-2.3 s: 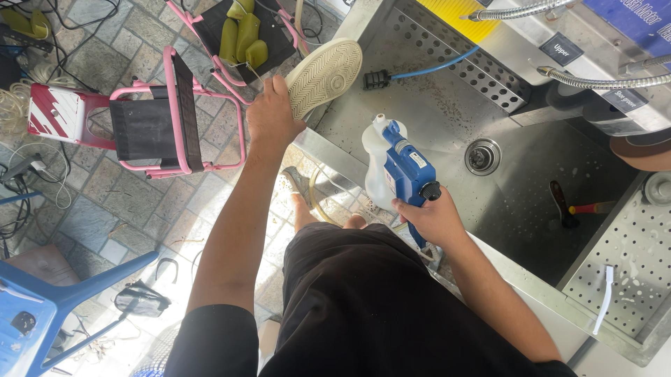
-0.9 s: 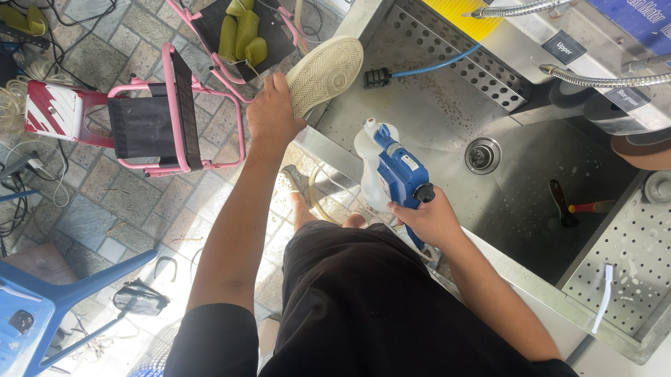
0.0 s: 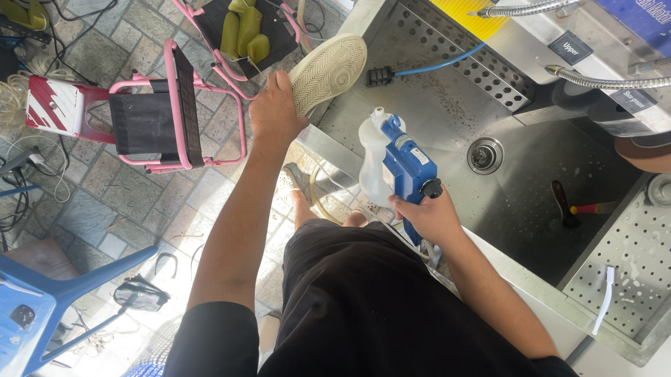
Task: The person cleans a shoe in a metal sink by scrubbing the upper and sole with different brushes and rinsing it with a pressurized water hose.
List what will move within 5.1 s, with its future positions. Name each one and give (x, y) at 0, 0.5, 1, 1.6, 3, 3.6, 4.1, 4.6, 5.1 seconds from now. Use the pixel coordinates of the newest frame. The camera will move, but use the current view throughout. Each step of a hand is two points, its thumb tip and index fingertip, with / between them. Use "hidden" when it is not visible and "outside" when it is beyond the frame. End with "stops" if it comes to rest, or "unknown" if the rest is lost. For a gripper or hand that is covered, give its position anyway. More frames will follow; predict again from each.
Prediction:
white sneaker: (325, 71) (325, 71) (325, 71) (326, 72) (326, 74) (326, 75) (322, 78) (314, 78) (315, 81)
blue spray gun with white tank: (404, 163) (400, 167) (401, 167) (404, 170) (404, 176) (403, 177) (397, 192) (390, 191) (389, 189)
left hand: (304, 124)/(278, 77) (305, 124)/(279, 79) (305, 123)/(280, 80) (305, 123)/(280, 76) (305, 125)/(280, 83) (305, 126)/(281, 84) (296, 113)/(284, 71) (277, 85)/(281, 70) (281, 86)/(281, 71)
right hand: (392, 199)/(394, 197) (392, 203)/(394, 203) (392, 201)/(395, 198) (394, 204)/(396, 203) (400, 210)/(404, 205) (400, 211)/(400, 204) (393, 220)/(398, 207) stops

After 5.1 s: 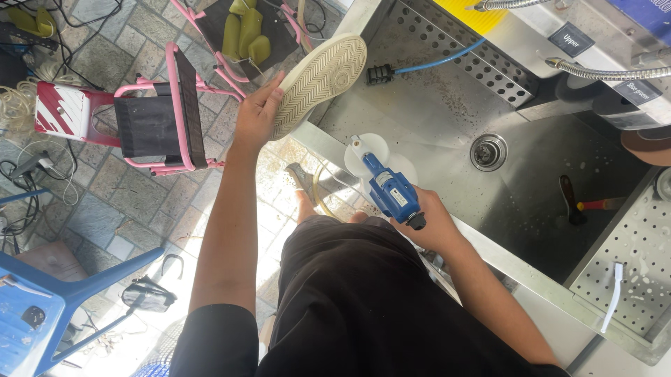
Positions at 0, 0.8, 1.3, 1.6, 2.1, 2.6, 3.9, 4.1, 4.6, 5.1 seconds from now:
left hand: (281, 89)/(281, 73) (284, 89)/(283, 73) (283, 87)/(284, 73) (288, 85)/(284, 71) (285, 83)/(281, 72) (292, 85)/(288, 73) (294, 89)/(289, 76) (294, 88)/(290, 76) (295, 89)/(290, 78) (280, 79)/(285, 80)
right hand: (391, 221)/(393, 200) (388, 219)/(388, 195) (387, 216)/(386, 194) (398, 223)/(402, 211) (398, 228)/(398, 214) (394, 223)/(397, 208) (385, 223)/(387, 202) (383, 225)/(385, 205) (382, 226)/(385, 207) (384, 229)/(387, 221)

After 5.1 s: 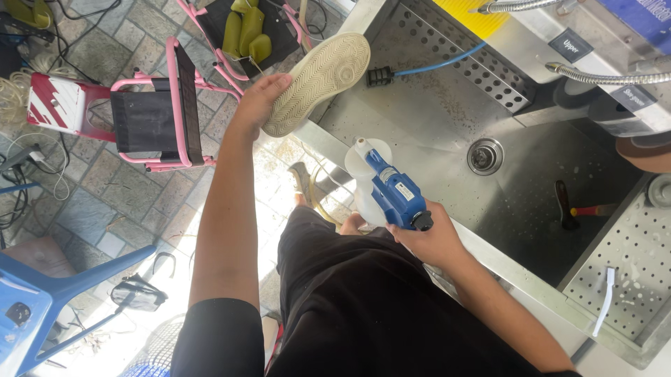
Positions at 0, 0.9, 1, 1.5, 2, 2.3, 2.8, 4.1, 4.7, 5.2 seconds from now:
blue spray gun with white tank: (392, 193) (359, 203) (361, 201) (356, 206) (359, 205) (350, 210) (363, 203) (351, 206) (363, 201) (351, 208)
right hand: (389, 227)/(391, 219) (359, 238)/(362, 219) (360, 237)/(363, 219) (357, 241)/(362, 222) (357, 240)/(362, 222) (352, 245)/(357, 228) (362, 237)/(368, 219) (351, 241)/(355, 226) (361, 235)/(366, 216) (353, 242)/(356, 224)

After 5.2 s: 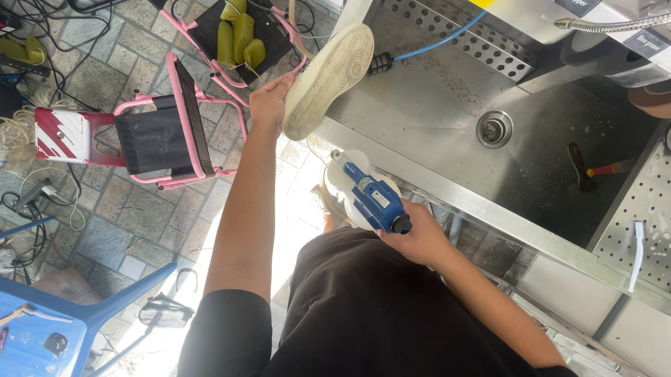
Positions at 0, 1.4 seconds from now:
blue spray gun with white tank: (371, 198) (400, 186)
left hand: (290, 76)/(292, 75) (302, 109)/(291, 81)
right hand: (378, 232)/(378, 213) (400, 216)/(403, 200)

